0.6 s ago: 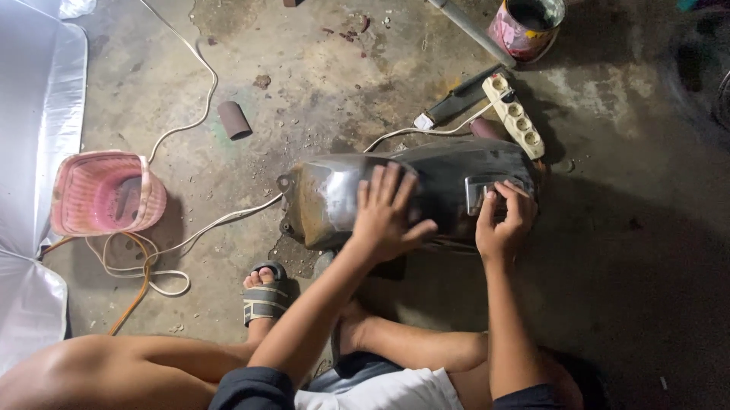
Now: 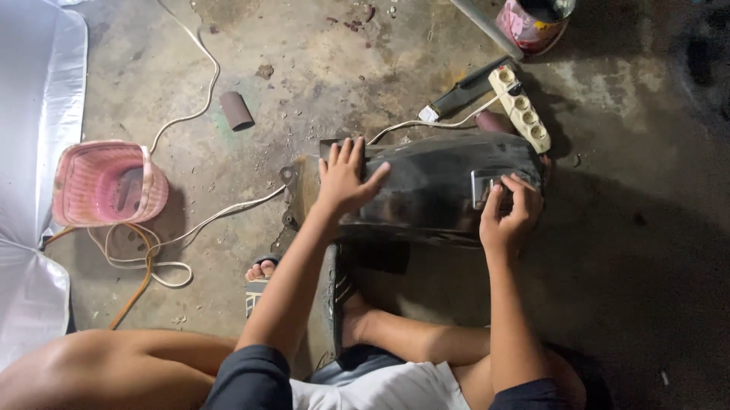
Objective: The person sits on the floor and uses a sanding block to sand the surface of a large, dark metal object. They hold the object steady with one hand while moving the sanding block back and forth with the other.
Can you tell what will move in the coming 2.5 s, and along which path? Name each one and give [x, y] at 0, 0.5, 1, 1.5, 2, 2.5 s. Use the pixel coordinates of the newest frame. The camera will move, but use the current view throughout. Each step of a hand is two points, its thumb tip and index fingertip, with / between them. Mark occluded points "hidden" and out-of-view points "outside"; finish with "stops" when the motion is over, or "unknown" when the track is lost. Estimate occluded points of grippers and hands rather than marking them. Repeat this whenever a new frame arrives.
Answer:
dark sandpaper sheet: [341, 159] [404, 155] [438, 194] [433, 163] [446, 157] [451, 157]
left hand: [391, 170]/[361, 138] [457, 214]/[431, 147] [475, 257]/[468, 181] [470, 238]/[462, 163] [487, 232]/[472, 157] [487, 231]/[475, 153]

